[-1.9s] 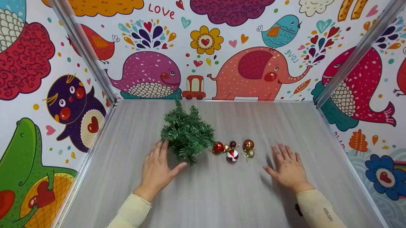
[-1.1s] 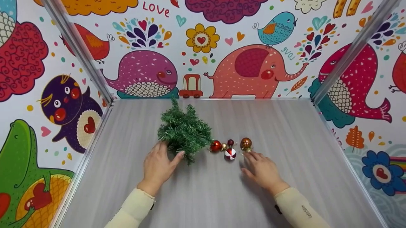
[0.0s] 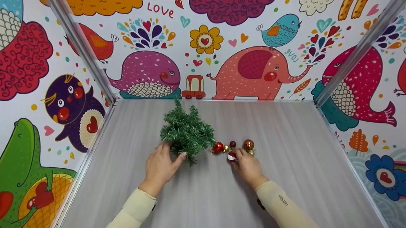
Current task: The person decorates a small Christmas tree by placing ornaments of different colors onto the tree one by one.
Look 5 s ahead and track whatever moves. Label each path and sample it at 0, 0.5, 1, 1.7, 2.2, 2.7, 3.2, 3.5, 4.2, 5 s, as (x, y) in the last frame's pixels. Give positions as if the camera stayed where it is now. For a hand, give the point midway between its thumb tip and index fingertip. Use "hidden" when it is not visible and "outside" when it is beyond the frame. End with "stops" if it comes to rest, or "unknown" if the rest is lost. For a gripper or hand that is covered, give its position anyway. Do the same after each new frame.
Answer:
red and white ball ornament: (232, 156) (235, 157) (238, 157) (217, 164) (203, 164) (199, 165) (198, 165) (193, 169) (185, 171) (188, 165)
left hand: (177, 152) (177, 151) (177, 152) (179, 154) (183, 156) (187, 165) (186, 164) (183, 162) (185, 162) (180, 156)
right hand: (233, 159) (234, 161) (238, 161) (217, 169) (202, 168) (199, 169) (198, 169) (196, 170) (188, 166) (190, 159)

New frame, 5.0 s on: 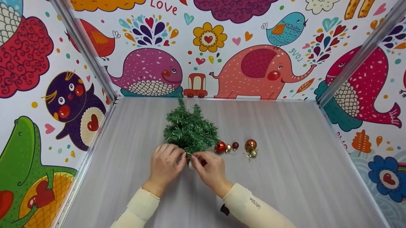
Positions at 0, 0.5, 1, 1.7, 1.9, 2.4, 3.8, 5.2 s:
red and white ball ornament: (192, 165) (192, 163) (192, 162) (193, 169) (192, 169) (185, 170) stops
left hand: (183, 155) (186, 154) (186, 153) (187, 158) (187, 157) (184, 149) (184, 147) (177, 147)
right hand: (193, 159) (195, 158) (196, 158) (196, 162) (196, 161) (211, 166) (255, 159) (252, 160)

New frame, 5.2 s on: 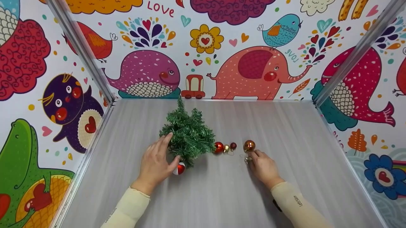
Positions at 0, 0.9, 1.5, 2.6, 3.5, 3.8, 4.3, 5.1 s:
small gold ball ornament: (249, 160) (242, 158) (223, 158) (205, 159) (200, 162) (199, 163) (197, 163) (195, 164)
left hand: (175, 148) (175, 147) (176, 147) (178, 148) (189, 161) stops
right hand: (250, 160) (242, 161) (222, 161) (204, 163) (200, 165) (199, 165) (197, 165) (193, 166)

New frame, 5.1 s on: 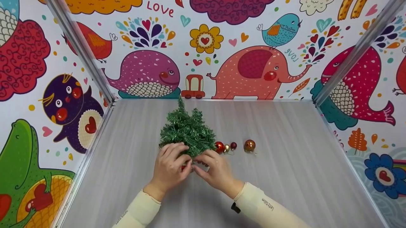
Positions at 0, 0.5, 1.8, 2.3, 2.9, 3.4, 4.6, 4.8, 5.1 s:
left hand: (189, 162) (188, 160) (188, 155) (187, 157) (188, 159) (188, 152) stops
right hand: (193, 166) (196, 163) (199, 153) (198, 161) (199, 160) (203, 161) (248, 152) (251, 147) (249, 146)

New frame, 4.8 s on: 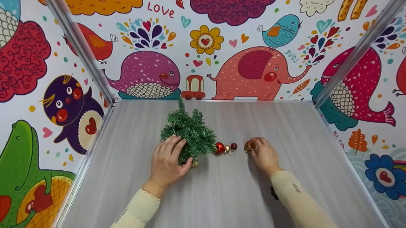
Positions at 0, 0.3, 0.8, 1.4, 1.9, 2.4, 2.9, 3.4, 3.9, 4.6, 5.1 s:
shiny copper ball ornament: (249, 146) (249, 146) (249, 146) (249, 147) (249, 147) (249, 147) (249, 146) (247, 145) (235, 149) (223, 155) (215, 158)
left hand: (188, 152) (187, 151) (186, 153) (182, 158) (179, 159) stops
right hand: (251, 148) (249, 147) (248, 148) (249, 148) (249, 148) (249, 149) (249, 148) (247, 148) (233, 152) (223, 158) (215, 161)

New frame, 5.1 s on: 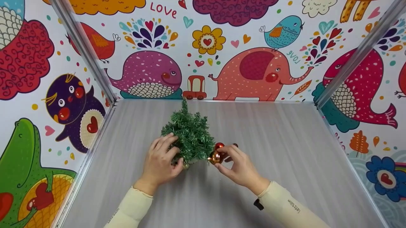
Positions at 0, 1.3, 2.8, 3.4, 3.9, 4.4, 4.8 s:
shiny copper ball ornament: (216, 158) (209, 161) (207, 169) (201, 169) (200, 170) (202, 167) (203, 165)
left hand: (179, 158) (196, 164) (196, 163) (195, 162) (196, 162) (195, 162) (195, 159)
right hand: (216, 161) (210, 164) (208, 170) (206, 166) (199, 166) (205, 164) (206, 160)

